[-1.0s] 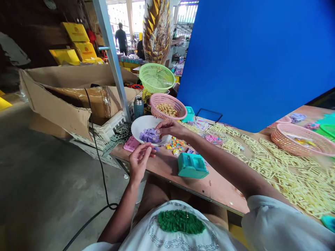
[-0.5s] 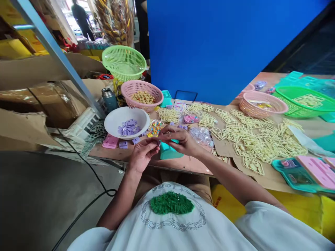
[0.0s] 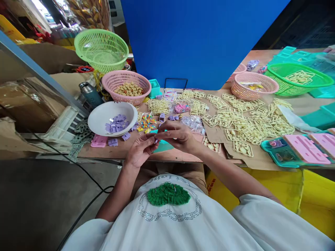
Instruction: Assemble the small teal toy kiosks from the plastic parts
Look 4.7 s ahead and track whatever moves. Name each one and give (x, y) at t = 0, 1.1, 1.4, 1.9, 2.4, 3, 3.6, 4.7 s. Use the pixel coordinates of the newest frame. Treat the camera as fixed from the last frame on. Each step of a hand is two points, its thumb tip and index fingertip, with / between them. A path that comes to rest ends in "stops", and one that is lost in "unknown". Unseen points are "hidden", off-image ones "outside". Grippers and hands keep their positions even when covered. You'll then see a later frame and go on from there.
left hand: (156, 138)/(155, 135) (170, 146)/(158, 131) (170, 146)/(157, 132) (170, 146)/(159, 132) (172, 146)/(157, 132) (171, 148)/(159, 132) stops
right hand: (162, 138)/(155, 141) (164, 135)/(165, 138) (164, 135)/(165, 138) (163, 137)/(165, 140) (166, 137)/(166, 138) (165, 137)/(165, 140) (164, 136)/(165, 136) (165, 136)/(166, 136)

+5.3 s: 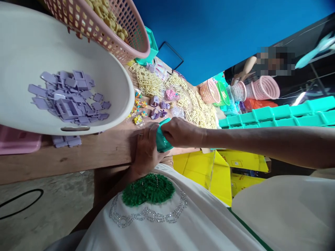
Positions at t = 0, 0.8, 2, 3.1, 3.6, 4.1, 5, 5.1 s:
small flat purple plastic piece: hidden hidden hidden (152, 136) (160, 135) hidden hidden hidden
boxy purple toy part: (155, 102) (155, 102) (155, 102) (155, 102) (157, 100) (193, 121) (168, 134) (167, 134)
left hand: (167, 144)/(161, 124) (166, 146)/(160, 125) (166, 144)/(159, 124) (155, 150)/(151, 121) (162, 150)/(154, 119) (199, 128)/(182, 116) (165, 148)/(158, 122) (165, 148)/(158, 122)
right hand: (165, 134)/(168, 139) (166, 137)/(166, 139) (164, 135)/(169, 138) (186, 100)/(178, 98) (163, 98)/(159, 99) (198, 130)/(188, 126) (172, 136)/(163, 135) (171, 136)/(163, 135)

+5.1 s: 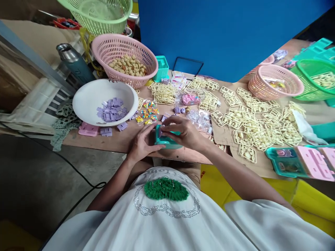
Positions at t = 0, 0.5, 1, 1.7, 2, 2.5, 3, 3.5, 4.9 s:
left hand: (164, 146)/(159, 123) (165, 146)/(158, 129) (163, 145)/(159, 137) (161, 147)/(155, 133) (160, 149)/(154, 132) (161, 149)/(157, 131) (163, 149)/(156, 130) (163, 148)/(158, 128) unknown
right hand: (163, 133)/(159, 133) (162, 132)/(160, 134) (166, 138)/(158, 133) (166, 137)/(159, 141) (165, 135)/(157, 142) (164, 136)/(158, 147) (167, 139)/(159, 125) (165, 136)/(158, 131) (165, 134)/(161, 126)

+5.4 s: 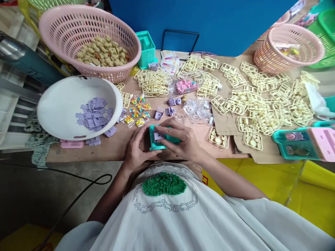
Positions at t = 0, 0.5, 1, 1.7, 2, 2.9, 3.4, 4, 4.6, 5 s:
teal toy kiosk body: hidden hidden (163, 139) (164, 141) (165, 142) (162, 140) (169, 133) (174, 136) (172, 135) (171, 142)
boxy purple toy part: (158, 137) (163, 132) (156, 137) hidden hidden (157, 134) (165, 134) (168, 141) (168, 141) (165, 144)
right hand: (158, 141)/(150, 129) (165, 135)/(159, 124) (161, 144)/(149, 136) (155, 147)/(154, 149) (149, 147)/(158, 145) (158, 142)/(151, 130) (172, 136)/(170, 133) (169, 147)/(167, 137) (170, 148)/(162, 133) (172, 150)/(165, 133)

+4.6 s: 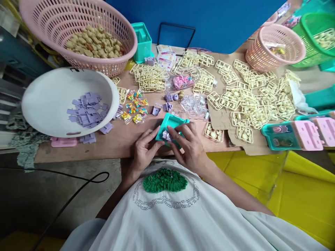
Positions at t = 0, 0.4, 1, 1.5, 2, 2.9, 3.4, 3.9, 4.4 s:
teal toy kiosk body: (171, 130) (170, 137) (163, 139) (170, 137) (170, 137) (165, 136) (163, 135) (163, 134) (164, 137)
boxy purple toy part: (167, 136) (165, 139) (161, 136) (180, 116) (176, 116) (167, 129) (159, 133) (157, 133) hidden
left hand: (164, 141)/(161, 127) (159, 137)/(164, 127) (154, 120)/(157, 126) (163, 136)/(160, 132) (166, 136)/(160, 129) unknown
right hand: (169, 143)/(162, 128) (172, 144)/(165, 127) (161, 142)/(159, 133) (182, 124)/(177, 114) (177, 124)/(174, 113) (168, 134)/(165, 120) (164, 136)/(157, 127) (160, 140)/(150, 133) (158, 138)/(153, 142)

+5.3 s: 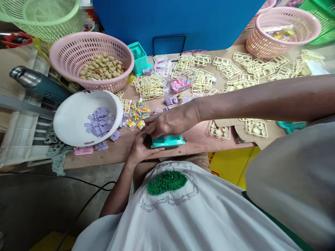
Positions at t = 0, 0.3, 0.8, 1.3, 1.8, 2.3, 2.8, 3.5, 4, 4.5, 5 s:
boxy purple toy part: hidden hidden (158, 131) (158, 133) (162, 147) (163, 151) (164, 148) (163, 147) (163, 146) (162, 143) hidden
left hand: (163, 150)/(154, 132) (163, 149)/(154, 133) (164, 148)/(154, 122) (165, 148)/(155, 123) (159, 149)/(155, 135) (161, 153)/(157, 141) (164, 150)/(157, 141) (163, 152)/(159, 143) (157, 146)/(157, 137) (158, 145)/(156, 137) (156, 133)/(154, 132)
right hand: (159, 140)/(160, 147) (156, 137)/(159, 144) (169, 133)/(155, 123) (167, 139)/(154, 128) (165, 153)/(174, 115) (165, 157)/(174, 119) (169, 150)/(164, 150) (166, 150)/(172, 122) (166, 147)/(172, 118) (164, 146)/(174, 121) (159, 136)/(171, 112)

